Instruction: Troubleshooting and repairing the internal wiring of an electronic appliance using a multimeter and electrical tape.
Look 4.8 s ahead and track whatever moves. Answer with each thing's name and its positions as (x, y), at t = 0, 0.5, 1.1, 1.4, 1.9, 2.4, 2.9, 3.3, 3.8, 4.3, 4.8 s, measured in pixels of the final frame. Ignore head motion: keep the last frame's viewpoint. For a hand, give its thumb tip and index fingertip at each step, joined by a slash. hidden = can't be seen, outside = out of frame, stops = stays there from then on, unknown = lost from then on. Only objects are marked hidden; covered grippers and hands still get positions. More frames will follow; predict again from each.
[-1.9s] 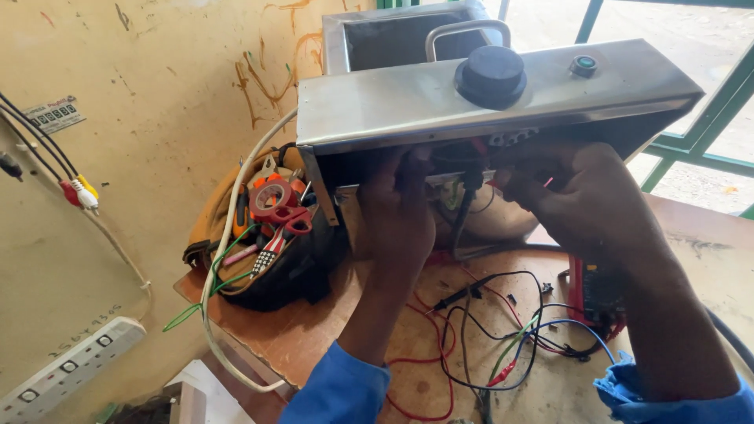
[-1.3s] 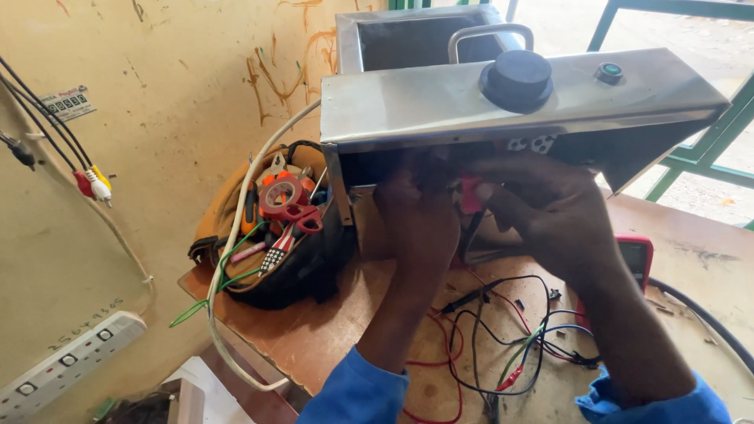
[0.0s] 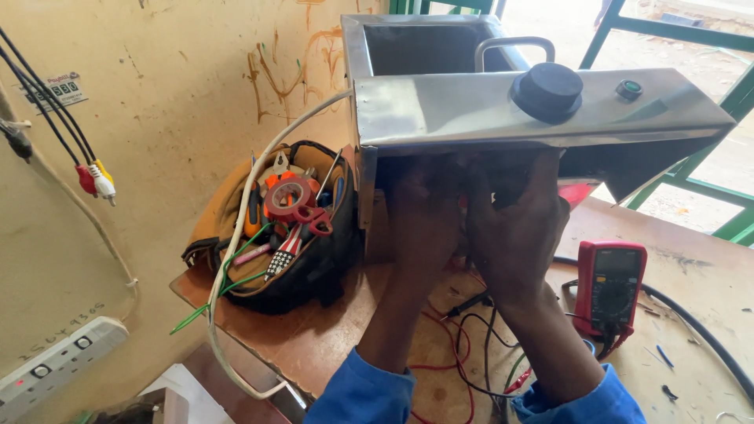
left hand: (454, 156)/(463, 176) (461, 165)/(458, 163) (463, 161)/(455, 162) (444, 165)/(446, 157) (447, 166)/(457, 147) (464, 174)/(445, 177) (460, 160)/(449, 157) (454, 159)/(446, 153) (455, 157)/(443, 153) (457, 174)/(447, 155) (468, 156)/(458, 159)
right hand: (472, 162)/(511, 154) (475, 155)/(482, 175) (485, 156)/(494, 182) (490, 151)/(490, 185) (485, 162)/(483, 179) (471, 147)/(484, 174) (482, 154)/(489, 183) (486, 154)/(490, 179) (472, 157)/(488, 182) (467, 172)/(481, 185) (488, 160)/(482, 193)

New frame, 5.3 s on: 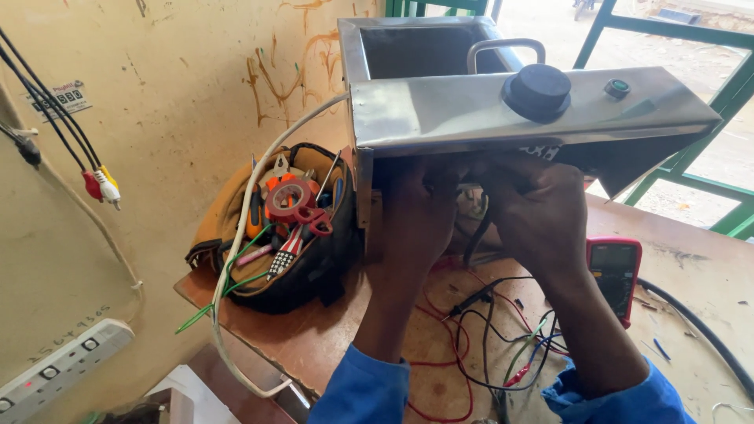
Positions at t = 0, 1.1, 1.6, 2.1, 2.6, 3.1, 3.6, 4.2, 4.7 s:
stainless steel fryer control housing: (533, 120) (527, 120) (526, 121) (529, 120) (528, 121) (528, 121) (521, 123) (515, 123) (515, 122)
left hand: (457, 161)/(454, 165) (467, 154)/(459, 164) (470, 163)/(457, 167) (462, 161)/(449, 167) (466, 165)/(463, 165) (471, 178)/(467, 179) (477, 189)/(466, 168) (478, 147)/(458, 151) (471, 169)/(476, 169)
right hand: (487, 157)/(480, 185) (476, 182)/(481, 191) (485, 171)/(473, 181) (501, 159)/(484, 171) (481, 164)/(462, 177) (490, 185)/(468, 193) (556, 196)/(535, 211) (557, 153)/(544, 163) (539, 153)/(538, 170)

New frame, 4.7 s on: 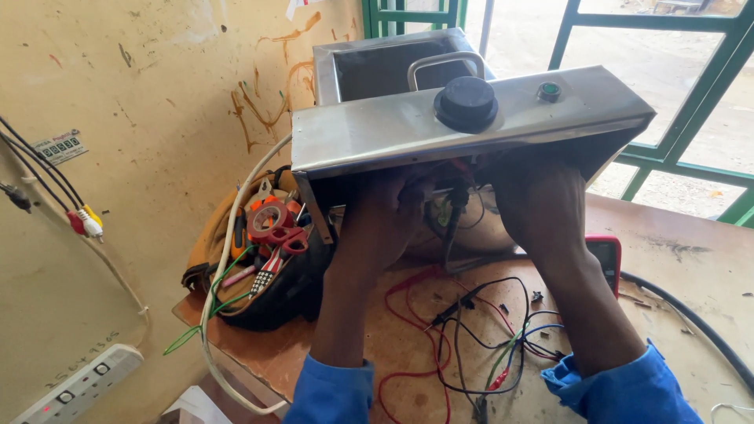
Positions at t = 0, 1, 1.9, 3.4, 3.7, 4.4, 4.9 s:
left hand: (422, 180)/(431, 179) (435, 181)/(422, 169) (426, 168)/(412, 171) (431, 180)/(421, 186) (425, 176)/(421, 184) (427, 191)/(407, 177) (461, 256)/(446, 277)
right hand: (499, 158)/(501, 175) (485, 145)/(506, 178) (474, 148)/(493, 139) (484, 154)/(507, 156) (485, 148)/(497, 167) (518, 228)/(508, 243) (585, 223)/(578, 225)

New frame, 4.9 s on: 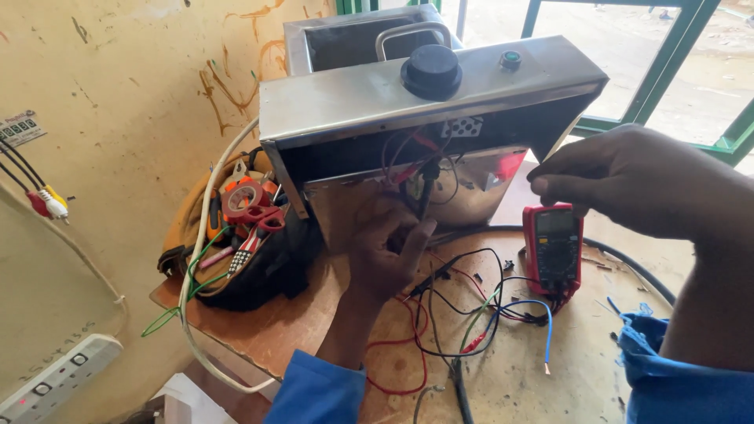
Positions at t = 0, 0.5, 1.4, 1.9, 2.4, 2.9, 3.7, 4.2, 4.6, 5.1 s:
black multimeter probe: (429, 280) hidden hidden hidden hidden hidden (425, 290) (440, 278) (482, 235) (507, 230)
black power cord with stripped wire ends: (456, 371) (455, 367) (453, 363) (444, 366) (445, 359) (443, 363) (444, 369) stops
left hand: (429, 224)/(415, 245) (448, 261)/(435, 268) (444, 252)/(433, 256) (441, 257)/(444, 250) (434, 244)/(435, 242) (427, 257)/(423, 259) (401, 254)/(395, 246) (389, 251)/(391, 246) (397, 261)/(395, 252) (411, 253)/(398, 261)
right hand: (539, 185)/(535, 189) (525, 221)/(505, 223) (469, 301)/(471, 311) (455, 300)/(443, 301) (459, 262)/(445, 255) (481, 258)/(472, 257) (443, 297)/(423, 293) (450, 287)/(438, 276) (488, 240)/(476, 223) (503, 228)/(494, 217)

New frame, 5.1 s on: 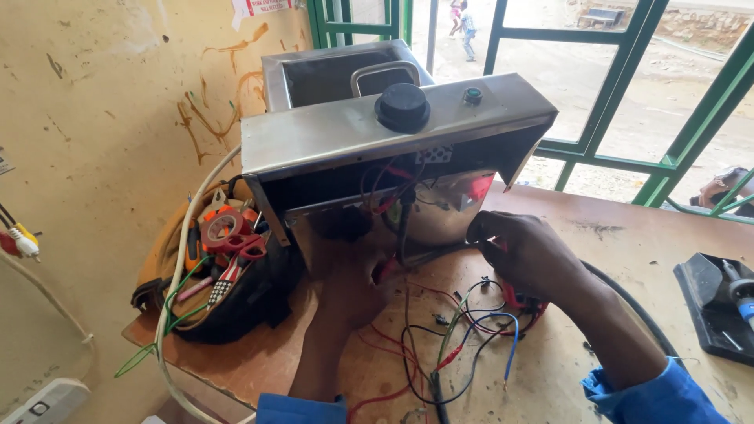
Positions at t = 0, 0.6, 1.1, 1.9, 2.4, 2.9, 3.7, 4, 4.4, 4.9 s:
black multimeter probe: (485, 244) (444, 288) (438, 287) (448, 274) (504, 280) (462, 245) (448, 247) (452, 245) (444, 249) (445, 248)
red multimeter probe: (386, 267) (389, 272) (401, 268) (401, 261) (383, 262) (392, 264) (398, 268) (386, 265) stops
black power cord with stripped wire ends: (435, 384) (435, 384) (447, 365) (447, 358) (432, 346) (423, 358) (421, 359) (423, 351) stops
left hand: (396, 270)/(384, 278) (396, 276)/(382, 289) (403, 280)/(421, 271) (421, 257)/(419, 261) (398, 252)/(392, 268) (419, 258)/(425, 268) (417, 259)/(419, 267) (403, 250)/(409, 258) stops
right hand: (481, 242)/(473, 232) (421, 308)/(424, 302) (426, 298)/(425, 295) (423, 283)/(420, 277) (521, 300)/(484, 298) (432, 237)/(452, 290) (437, 249)/(430, 237) (466, 243)/(452, 245) (451, 243)/(448, 264) (448, 234)/(453, 261)

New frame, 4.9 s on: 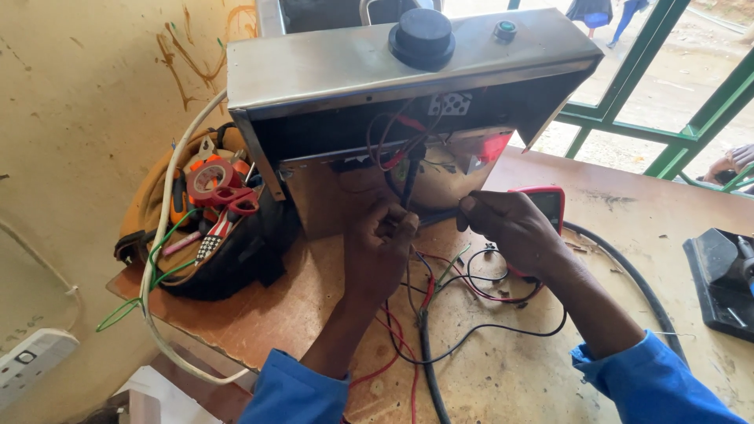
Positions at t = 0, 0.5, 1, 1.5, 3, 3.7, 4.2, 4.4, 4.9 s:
black multimeter probe: (455, 214) (459, 211) (469, 212) (468, 223) (461, 214) stops
red multimeter probe: (389, 228) (394, 238) (407, 232) (419, 227) (413, 232) (413, 227) (413, 226) (412, 229) (417, 224)
left hand: (409, 216)/(414, 222) (425, 219)/(425, 215) (450, 219)/(451, 222) (444, 221)/(436, 231) (438, 227)/(433, 238) (439, 226)/(437, 227) (437, 225)/(430, 232) (438, 225)/(434, 228) (446, 226)/(454, 217)
right hand: (459, 199)/(462, 228) (467, 207)/(462, 217) (465, 212)/(471, 219) (453, 216)/(462, 226) (454, 212)/(462, 214) (450, 213)/(460, 223) (452, 213)/(463, 222) (462, 208)/(468, 221) (452, 216)/(454, 228)

